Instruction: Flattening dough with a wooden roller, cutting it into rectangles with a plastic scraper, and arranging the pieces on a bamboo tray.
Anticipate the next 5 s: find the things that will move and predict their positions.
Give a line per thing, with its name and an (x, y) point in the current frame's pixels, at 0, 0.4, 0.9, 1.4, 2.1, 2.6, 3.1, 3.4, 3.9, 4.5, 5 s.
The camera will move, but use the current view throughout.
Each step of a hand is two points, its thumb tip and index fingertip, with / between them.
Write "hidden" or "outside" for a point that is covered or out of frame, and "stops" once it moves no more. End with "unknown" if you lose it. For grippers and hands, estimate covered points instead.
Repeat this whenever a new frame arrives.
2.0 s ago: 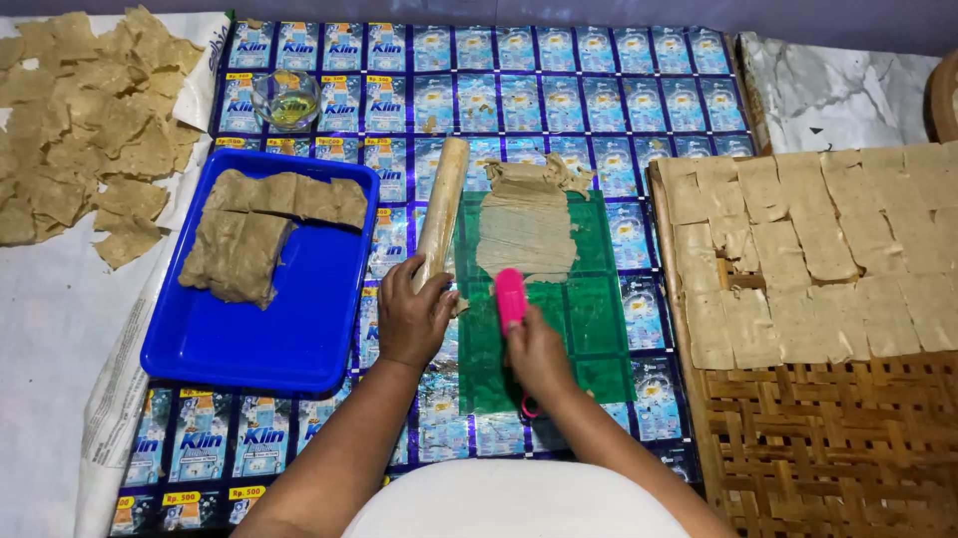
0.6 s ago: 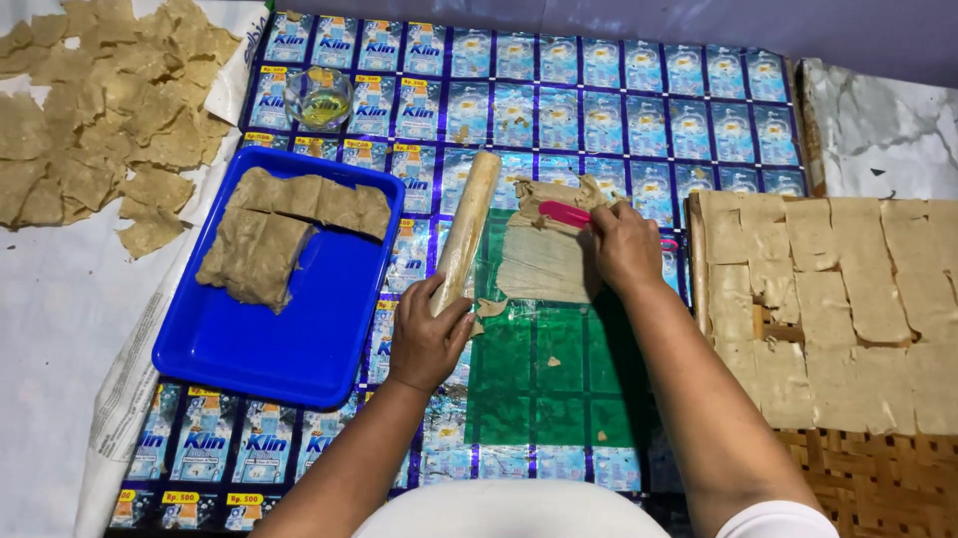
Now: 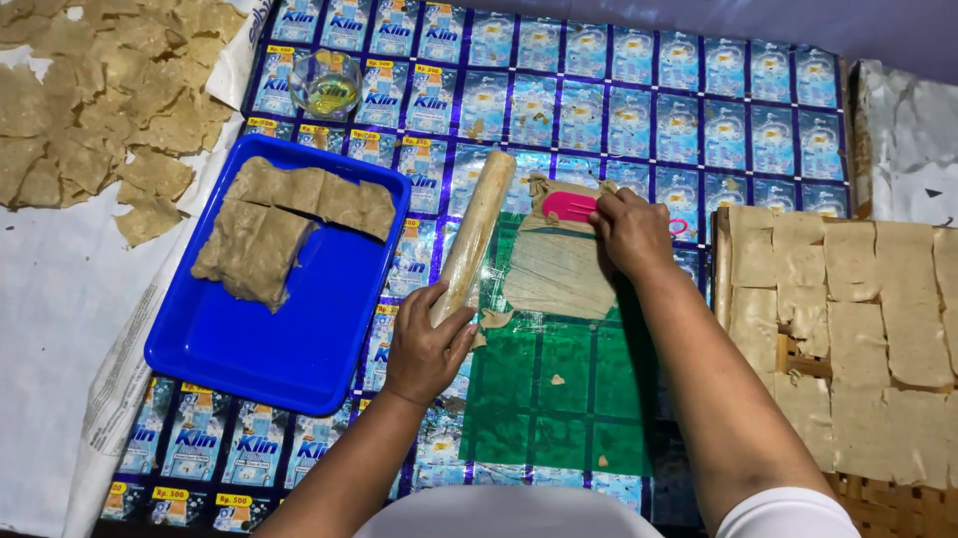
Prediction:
pink plastic scraper: (599, 211) (637, 209) (601, 359) (595, 345) (600, 297) (595, 302) (551, 351) (548, 341) (551, 305) (553, 273) (640, 369)
ragged sheet of dough: (561, 194) (581, 199) stops
right hand: (591, 217)/(603, 216) (635, 216)/(647, 223) (597, 363)/(608, 365) (590, 354)/(600, 352) (597, 303)/(608, 302) (593, 308)/(603, 305) (548, 357)/(560, 354) (547, 345)/(558, 340) (549, 307)/(562, 304) (552, 273)/(562, 272) (645, 383)/(628, 352)

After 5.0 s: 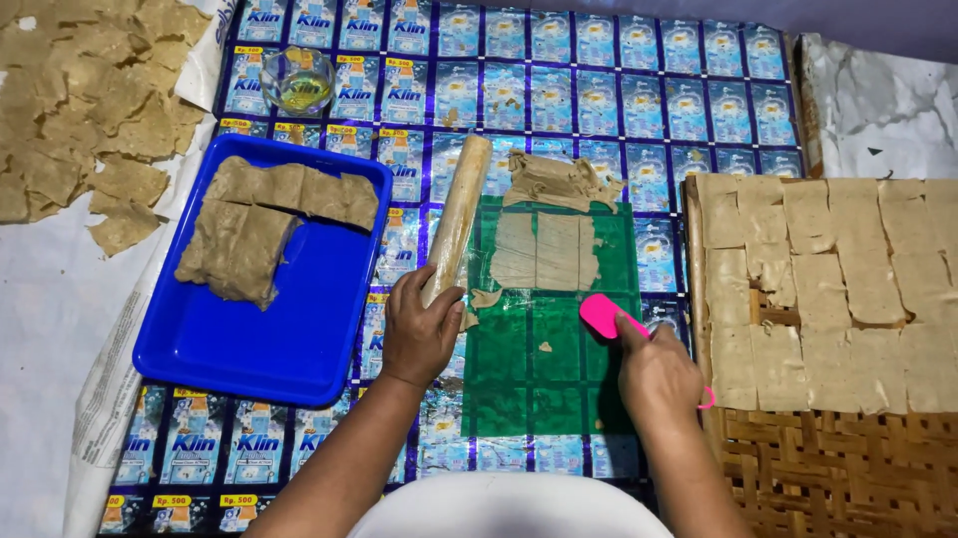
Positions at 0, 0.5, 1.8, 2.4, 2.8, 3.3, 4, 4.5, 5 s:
pink plastic scraper: (632, 336) (627, 256) (585, 295) (624, 292) (622, 259) stops
rectangular dough piece: (558, 251) (558, 251) (536, 264) (544, 285) (609, 356) (729, 403) (788, 405) (795, 402) (805, 380)
left hand: (461, 302)/(462, 291) (463, 304)/(464, 294) (503, 233)/(538, 250) (542, 260)/(545, 278) (603, 302)/(598, 331) (701, 365)/(709, 360) (777, 365)/(773, 358) (778, 362)/(766, 352) (742, 334)/(719, 327)
right hand: (637, 350)/(619, 324) (627, 260)/(613, 241) (592, 306)/(587, 283) (627, 318)/(623, 308) (682, 350)/(630, 345) (801, 428)/(757, 404) (851, 436)/(811, 409) (845, 426)/(831, 403) (954, 440)/outside

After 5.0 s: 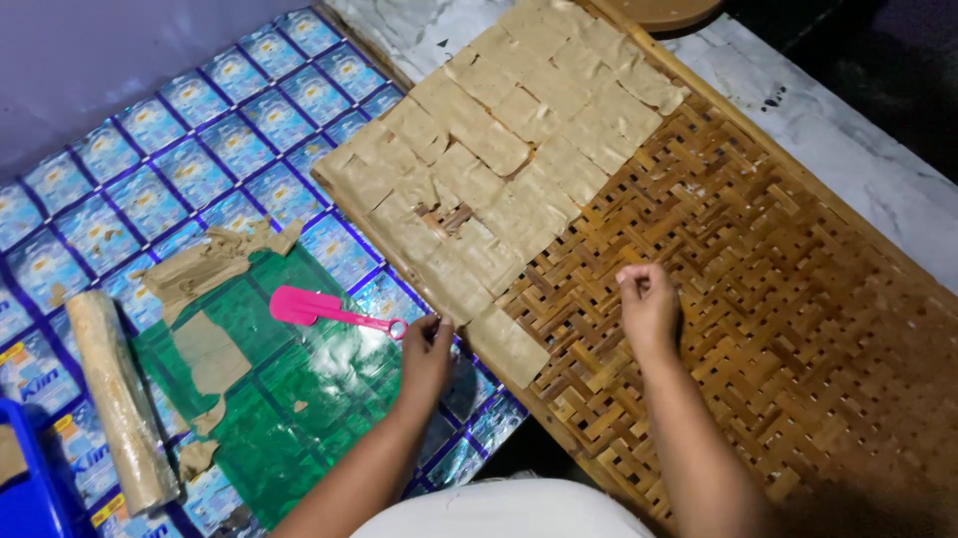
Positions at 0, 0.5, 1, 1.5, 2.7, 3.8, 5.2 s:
pink plastic scraper: (334, 312) (334, 312) (334, 312) (334, 312) (416, 381) (417, 316) (290, 310)
wooden rolling pin: (121, 400) (121, 400) (121, 400) (121, 400) (193, 411) (126, 435) (126, 435)
woven bamboo tray: (666, 299) (663, 268) (687, 274) (694, 268) (560, 231) stops
ragged sheet of dough: (210, 265) (210, 265) (210, 265) (210, 265) (210, 265) (210, 265) (296, 278)
left hand: (448, 323)/(441, 324) (466, 348)/(486, 359) (470, 356)/(486, 353) (467, 331)/(483, 329) (271, 493)/(246, 472) (277, 372)/(273, 354) (257, 352)/(218, 321)
right hand: (623, 283)/(626, 282) (769, 165)/(798, 143) (807, 156)/(818, 168) (790, 154)/(797, 162) (421, 410)/(407, 398) (406, 343)/(406, 326) (276, 346)/(264, 303)

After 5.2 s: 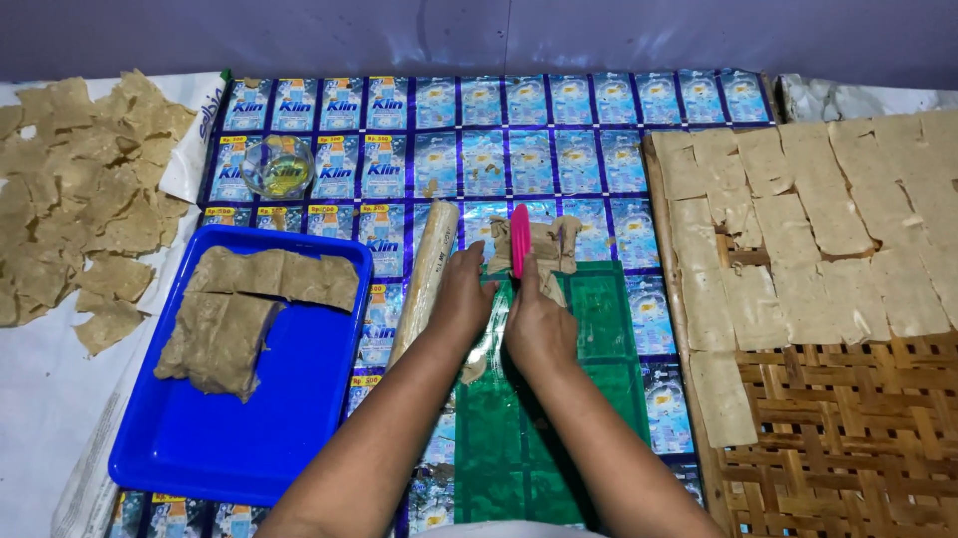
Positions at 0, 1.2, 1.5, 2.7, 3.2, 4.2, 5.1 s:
pink plastic scraper: (521, 266) (596, 217) (522, 262) (583, 268) (552, 313) (550, 305) (503, 414)
wooden rolling pin: (422, 291) (422, 291) (422, 291) (422, 291) (422, 291) (414, 297) (528, 289)
rectangular dough piece: (551, 288) (551, 288) (526, 291) (545, 307) hidden hidden hidden
ragged sheet of dough: (536, 242) (533, 243) (522, 241) (520, 282) (537, 276) (530, 282) (531, 293)
left hand: (494, 288)/(482, 247) (524, 286)/(540, 271) (486, 269)/(493, 248) (505, 303)/(501, 300) (508, 302)/(502, 288) (452, 303)/(443, 268) (516, 311)/(506, 270)
right hand: (520, 296)/(528, 256) (574, 251)/(585, 239) (536, 281)/(532, 253) (614, 300)/(585, 264) (564, 358)/(537, 305) (559, 353)/(537, 301) (562, 254)/(583, 267)

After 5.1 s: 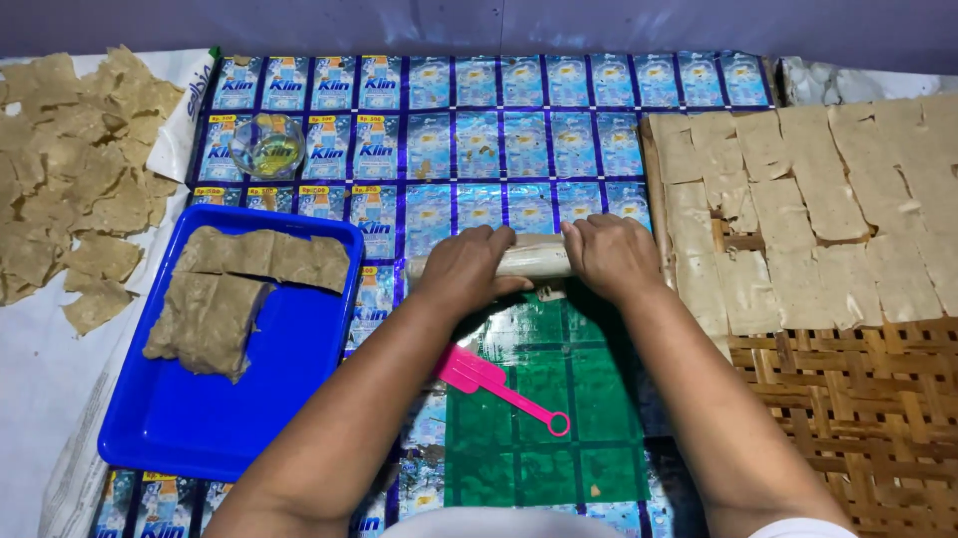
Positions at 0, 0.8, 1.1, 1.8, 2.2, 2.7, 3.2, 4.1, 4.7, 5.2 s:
wooden rolling pin: (530, 263) (529, 281) (532, 280) (534, 288) (528, 320) (523, 291) (523, 266) (512, 335) (511, 347) (520, 280)
left hand: (518, 286)/(508, 246) (496, 273)/(483, 241) (497, 254)/(492, 221) (499, 268)/(490, 232) (491, 336)/(482, 295) (490, 270)/(480, 240) (479, 226)/(470, 188) (478, 354)/(468, 313) (480, 381)/(463, 334) (486, 242)/(469, 207)
right hand: (565, 230)/(585, 244) (573, 260)/(581, 235) (576, 249)/(585, 216) (571, 259)/(587, 226) (566, 335)/(589, 284) (557, 271)/(588, 237) (559, 223)/(579, 189) (561, 361)/(581, 312) (562, 389)/(583, 337) (562, 246)/(580, 212)

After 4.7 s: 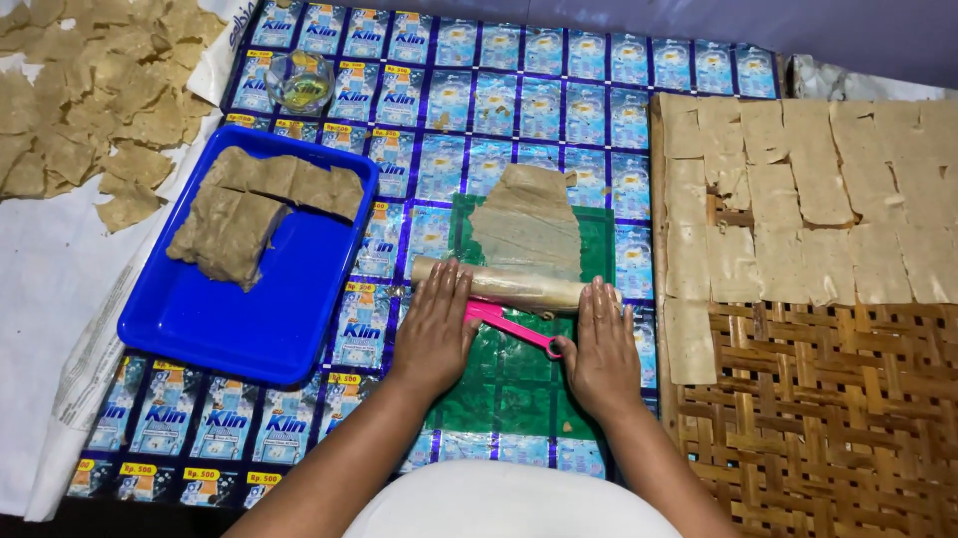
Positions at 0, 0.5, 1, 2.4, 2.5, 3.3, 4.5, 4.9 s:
pink plastic scraper: (504, 323) (504, 323) (504, 323) (504, 323) (504, 323) (493, 324) (640, 221) (615, 217)
wooden rolling pin: (513, 288) (530, 231) (532, 221) (518, 274) (521, 266) (516, 270) (405, 209) (405, 208)
left hand: (480, 317)/(469, 272) (501, 187)/(489, 154) (491, 169)/(483, 129) (482, 293)/(472, 254) (489, 273)/(475, 237) (483, 311)/(457, 281) (420, 276)/(397, 242) (421, 275)/(399, 242)
right hand: (557, 337)/(584, 288) (574, 204)/(595, 174) (576, 179)/(597, 142) (558, 314)/(582, 266) (559, 292)/(585, 249) (499, 338)/(494, 326) (632, 226)/(631, 223) (603, 221)/(602, 220)

